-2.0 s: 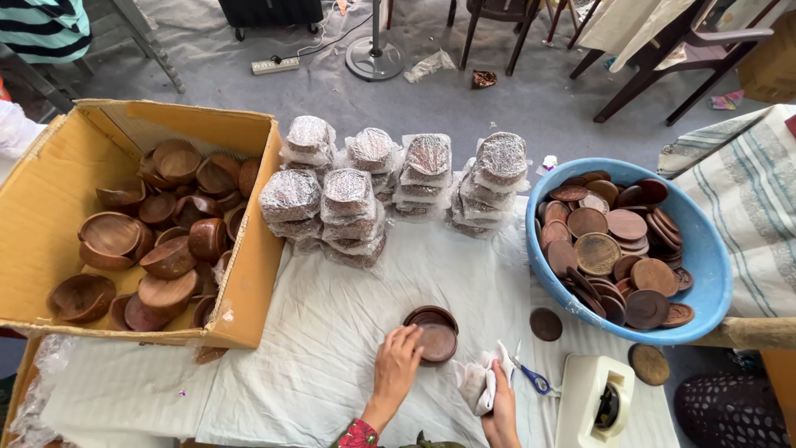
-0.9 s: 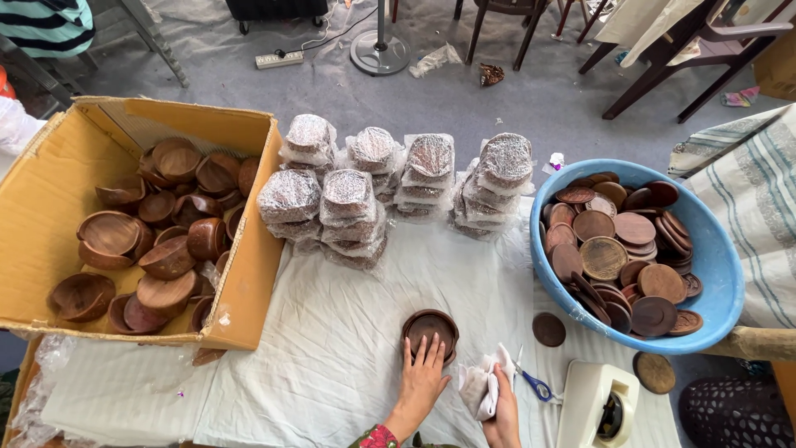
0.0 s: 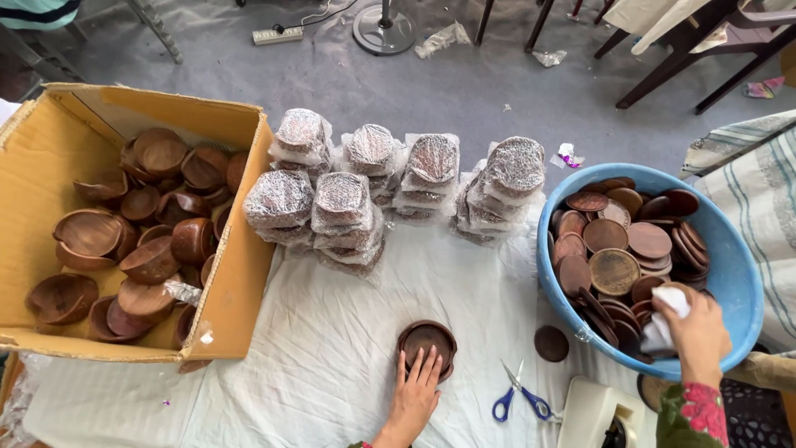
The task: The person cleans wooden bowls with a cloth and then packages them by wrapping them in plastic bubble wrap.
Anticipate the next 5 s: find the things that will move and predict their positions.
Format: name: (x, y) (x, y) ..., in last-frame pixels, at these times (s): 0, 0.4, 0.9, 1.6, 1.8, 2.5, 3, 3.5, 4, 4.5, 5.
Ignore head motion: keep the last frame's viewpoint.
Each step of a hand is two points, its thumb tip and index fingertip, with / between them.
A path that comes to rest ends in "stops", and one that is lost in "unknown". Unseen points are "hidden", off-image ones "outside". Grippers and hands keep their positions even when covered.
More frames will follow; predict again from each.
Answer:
white cleaning cloth: (663, 319) (606, 279) (580, 329) (462, 369) (457, 378) (494, 354) (477, 378) (450, 388) (468, 376) (477, 384) (507, 397)
tan wooden coaster: (613, 271) (599, 269) (546, 309) (444, 385) (449, 395) (480, 377) (459, 385) (440, 390) (450, 403) (458, 415) (432, 361)
left hand: (440, 393)/(439, 356) (438, 392)/(438, 356) (430, 345)/(455, 337) (431, 357)/(460, 340) (441, 364)/(473, 354) (479, 396)/(479, 353) (461, 393)/(468, 359) (421, 348)/(462, 346) (476, 424)/(461, 361) outside/(464, 391) (457, 391)/(419, 343)
right hand: (652, 300)/(678, 287) (603, 291)/(627, 255) (579, 317)/(576, 306) (442, 396)/(451, 358) (449, 404)/(458, 364) (496, 374)/(484, 343) (471, 380)/(466, 368) (440, 411)/(456, 373) (470, 383)/(449, 372) (468, 395)/(467, 391) (524, 394)/(518, 385)

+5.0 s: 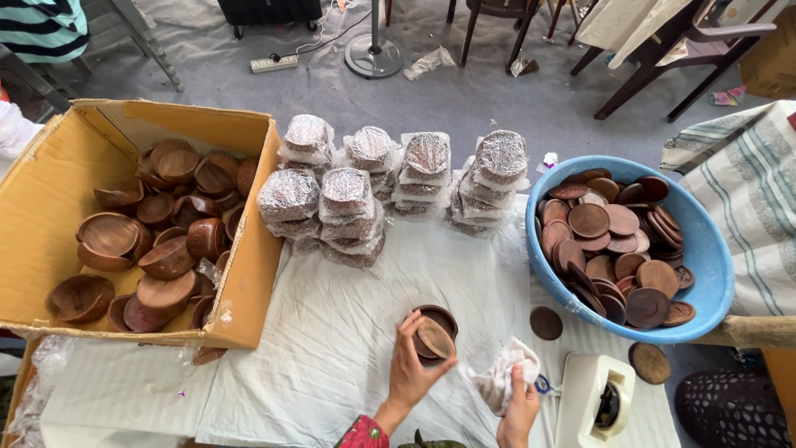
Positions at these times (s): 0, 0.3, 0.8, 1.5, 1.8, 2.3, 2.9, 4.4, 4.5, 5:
white cleaning cloth: (505, 375) (503, 371) (543, 356) (617, 290) (617, 263) (544, 217) (651, 242) (467, 379) (473, 367) (505, 353)
pinkish-brown wooden coaster: hidden hidden hidden hidden hidden (598, 271) (598, 262) hidden hidden (479, 372)
red-stained wooden coaster: hidden hidden hidden hidden hidden hidden (610, 228) (436, 374) stops
left hand: (457, 360)/(420, 318) (441, 357)/(418, 324) (430, 364)/(420, 334) (414, 371)/(411, 346) (411, 366)/(408, 342) (415, 372)/(416, 351) (424, 361)/(421, 341) (418, 341)/(468, 331) (420, 343)/(468, 340) (424, 341)/(471, 331)
right hand: (521, 370)/(515, 363) (520, 367)/(516, 358) (557, 358)/(553, 356) (613, 287)/(627, 281) (613, 258)/(633, 255) (537, 226)/(555, 206) (633, 248)/(640, 241) (442, 402)/(451, 356) (452, 380)/(463, 342) (499, 354)/(507, 342)

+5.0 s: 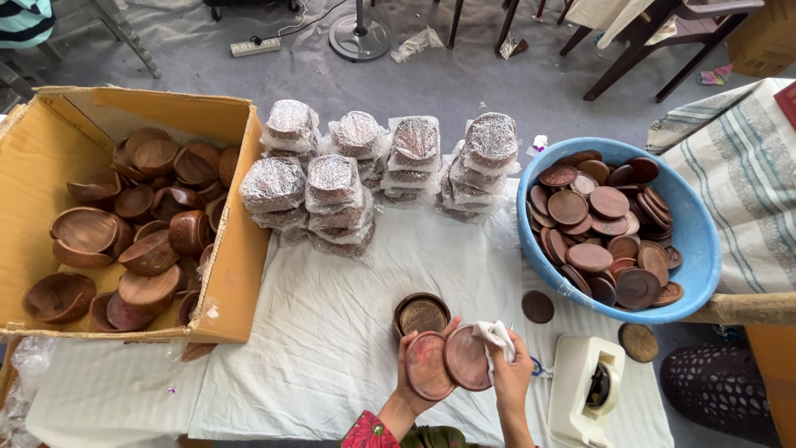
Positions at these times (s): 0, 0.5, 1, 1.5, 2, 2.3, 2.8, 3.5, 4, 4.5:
white cleaning cloth: (495, 337) (499, 328) (456, 348) (481, 336) (451, 342) (462, 334) (433, 337) (442, 374) (514, 369) (518, 376)
pinkish-brown wooden coaster: (469, 357) (474, 359) (453, 337) (465, 362) (426, 332) (425, 325) (420, 320) (420, 320) (427, 316) (421, 313)
red-stained wooden coaster: (429, 366) (428, 409) (423, 401) (427, 411) (405, 368) (374, 386) (374, 385) (407, 376) (484, 355) (490, 361)
left hand: (414, 329)/(460, 317) (456, 354)/(454, 358) (425, 338)/(441, 340) (453, 357)/(445, 361) (367, 332)/(372, 326) (356, 340)/(374, 337) (351, 344)/(372, 340) (391, 348)/(407, 330) (448, 338)/(425, 291) (436, 321)/(424, 301)
right hand: (489, 339)/(496, 326) (497, 329)/(503, 320) (447, 383)/(445, 340) (482, 339)/(482, 328) (450, 343)/(446, 331) (457, 341)/(462, 327) (453, 352)/(451, 329) (445, 372)/(443, 362) (503, 365)/(513, 355) (510, 373)/(519, 363)

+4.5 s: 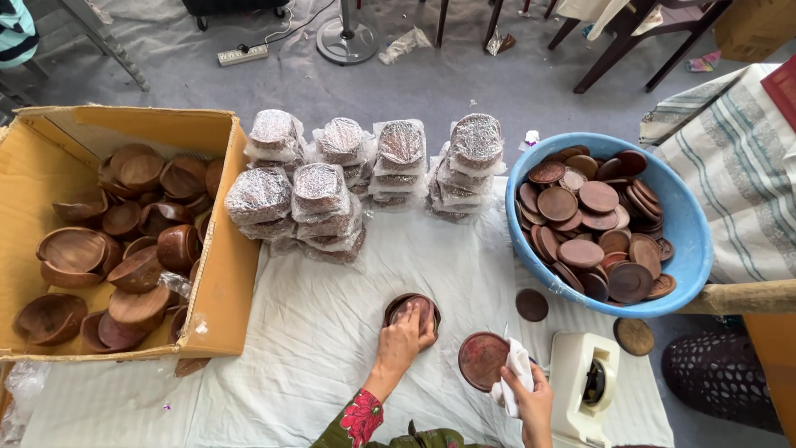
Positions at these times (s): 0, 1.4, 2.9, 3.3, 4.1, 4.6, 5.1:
white cleaning cloth: (514, 375) (418, 353) (483, 345) (486, 342) (567, 262) stops
pinkish-brown wooden coaster: (414, 316) (631, 280) stops
red-stained wooden coaster: (485, 361) (437, 334) (414, 322) (415, 322) (411, 325) (413, 326) (430, 322)
left hand: (429, 324)/(416, 304) (412, 315)/(443, 306) (422, 342)/(385, 299) (436, 352)/(411, 299) (391, 327)/(381, 314) (392, 326)/(382, 317) (398, 342)/(396, 334)
right hand: (505, 372)/(514, 362) (422, 381)/(432, 342) (487, 351)/(478, 344) (489, 346)/(484, 338) (427, 329)/(445, 307) (437, 329)/(445, 312) (446, 319)/(451, 300)

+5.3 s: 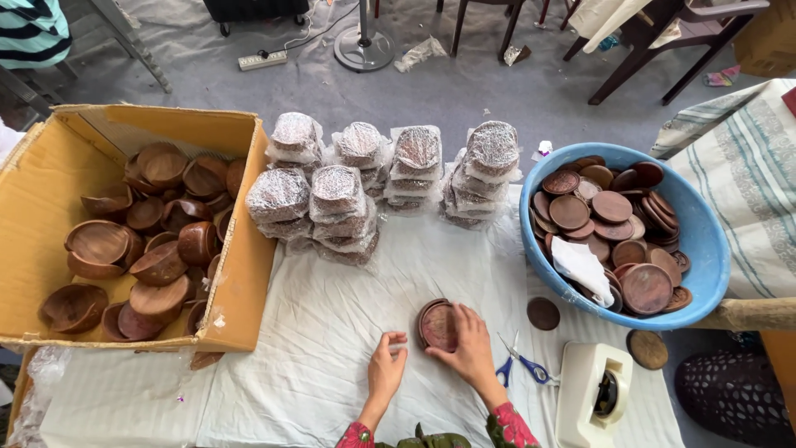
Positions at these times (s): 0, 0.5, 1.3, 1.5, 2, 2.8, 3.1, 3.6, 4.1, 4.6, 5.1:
round wooden coaster holder: (442, 327) (439, 328) (437, 331) (437, 332) (437, 333) (438, 332) (443, 334) (435, 336) (429, 331) (425, 322) (418, 327)
red-stained wooden coaster: (443, 326) (443, 328) (439, 331) (441, 331) (438, 333) (438, 331) (443, 333) (435, 334) (429, 329) (425, 322) (418, 327)
left hand: (404, 348)/(402, 335) (435, 365)/(413, 316) (437, 364)/(417, 311) (437, 365)/(417, 311) (436, 363)/(417, 312) (436, 365)/(417, 312) (439, 367)/(418, 312) (433, 366)/(401, 319) (418, 360)/(400, 311) (406, 322)/(399, 312) (401, 325)/(392, 314)
right hand: (432, 342)/(458, 301) (435, 353)/(456, 307) (439, 358)/(449, 302) (441, 357)/(450, 304) (430, 364)/(445, 305) (430, 372)/(445, 302) (454, 343)/(474, 316) (458, 331)/(462, 312) (441, 355)/(457, 311) (447, 327)/(453, 307) (444, 329)/(452, 316)

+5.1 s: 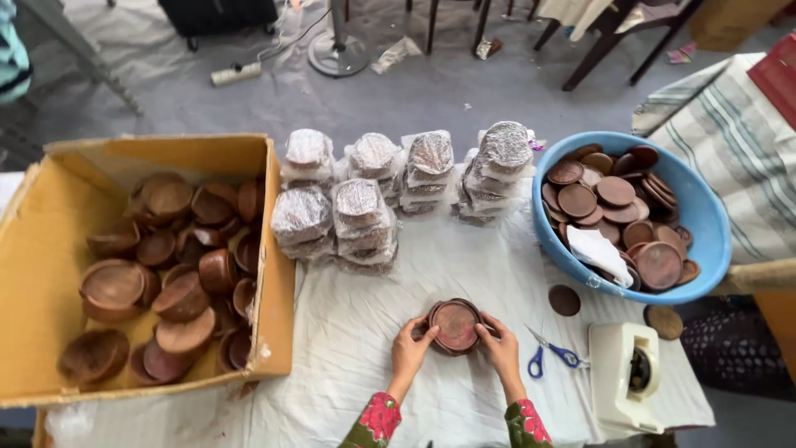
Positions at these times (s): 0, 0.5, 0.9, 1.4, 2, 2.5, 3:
round wooden coaster holder: (454, 326) (455, 326) (461, 343) (459, 328) stops
red-stained wooden coaster: (454, 326) (456, 325) (462, 341) (459, 327) stops
sheet of bubble wrap: hidden hidden hidden hidden (622, 447) outside outside
left hand: (437, 327)/(424, 317) (436, 325)/(425, 315) (430, 339)/(429, 334) (463, 372)/(441, 355) outside/(595, 447) outside outside
right hand: (477, 325)/(482, 311) (480, 325)/(484, 313) outside (580, 434)/(587, 436) (658, 445)/(641, 441) outside/(617, 446) (589, 430)/(590, 420)

